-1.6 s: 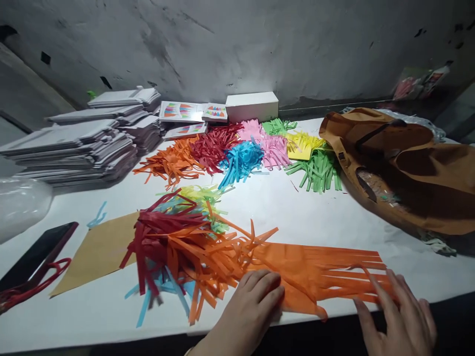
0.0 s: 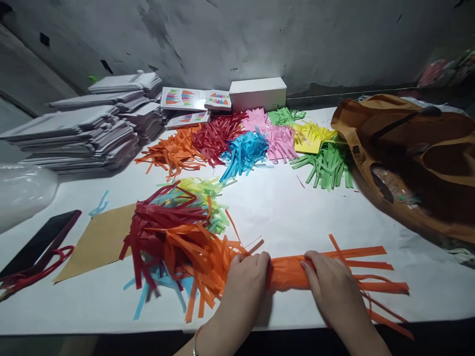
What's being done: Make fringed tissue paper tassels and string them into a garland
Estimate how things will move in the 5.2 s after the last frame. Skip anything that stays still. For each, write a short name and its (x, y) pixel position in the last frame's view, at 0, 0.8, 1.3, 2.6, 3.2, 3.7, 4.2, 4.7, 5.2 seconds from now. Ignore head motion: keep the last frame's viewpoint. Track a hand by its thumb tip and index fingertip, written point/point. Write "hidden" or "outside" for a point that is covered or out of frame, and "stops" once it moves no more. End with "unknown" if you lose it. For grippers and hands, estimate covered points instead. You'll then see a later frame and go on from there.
orange fringed tissue paper tassel: (288, 272) (294, 290) (294, 279) (300, 277) (301, 287) (296, 288) (292, 284) (290, 291) (303, 292)
left hand: (261, 270)/(266, 271) (274, 301)/(281, 309) (270, 272)/(267, 284) (272, 268)/(268, 280) (287, 300)/(292, 305) (275, 287)/(278, 300) (273, 270)/(272, 281) (284, 291)/(288, 298) (278, 287)/(281, 297)
right hand: (306, 261)/(305, 260) (322, 309)/(313, 315) (313, 270)/(316, 284) (374, 283)/(373, 269) (324, 308)/(308, 296) (327, 293)/(319, 297) (315, 290)/(305, 285) (305, 296)/(294, 300) (338, 291)/(332, 293)

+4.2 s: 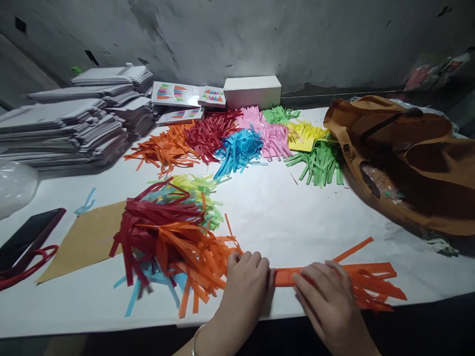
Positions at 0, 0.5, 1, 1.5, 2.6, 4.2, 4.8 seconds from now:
orange fringed tissue paper tassel: (284, 277) (282, 283) (295, 283) (286, 285) (292, 310) outside (418, 293)
left hand: (266, 264)/(266, 275) (277, 283)/(280, 290) (271, 280)/(274, 289) (270, 274)/(275, 281) (275, 315)/(277, 320) outside unknown
right hand: (306, 281)/(296, 276) (296, 287)/(286, 291) (327, 281)/(322, 284) (310, 286)/(297, 283) (316, 315)/(308, 320) outside unknown

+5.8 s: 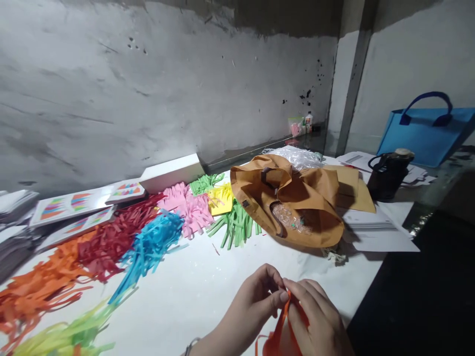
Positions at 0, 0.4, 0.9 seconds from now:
orange fringed tissue paper tassel: (284, 331) (276, 346) (277, 355)
left hand: (293, 294)/(282, 292) (291, 321)/(285, 315) (284, 322)/(279, 324)
right hand: (297, 298)/(285, 284) (296, 304)/(281, 291) (288, 324)/(274, 313)

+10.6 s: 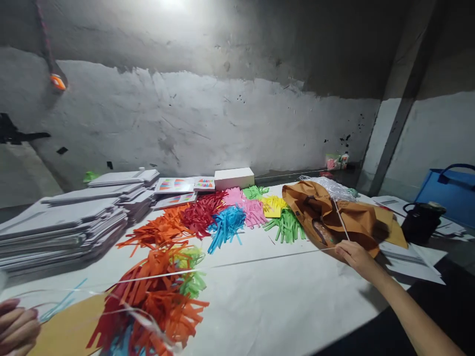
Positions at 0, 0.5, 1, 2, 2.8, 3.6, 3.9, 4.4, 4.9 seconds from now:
long white string: (260, 259) (244, 267) (297, 279) (256, 318) (249, 317) (252, 317) (253, 317) stops
right hand: (330, 243)/(332, 259) (298, 251)/(298, 260) (250, 342)/(253, 336) (265, 243)/(268, 238) (227, 355)/outside outside outside (235, 351)/outside (240, 345)/(235, 355)

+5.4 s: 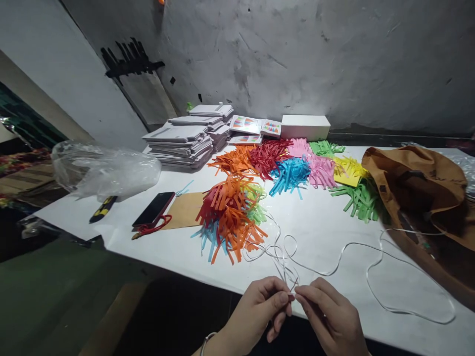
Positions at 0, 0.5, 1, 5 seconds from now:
long white string: (319, 272) (319, 273) (325, 272) (295, 242)
right hand: (302, 298)/(294, 294) (300, 295)/(296, 301) (298, 293)/(291, 284) unknown

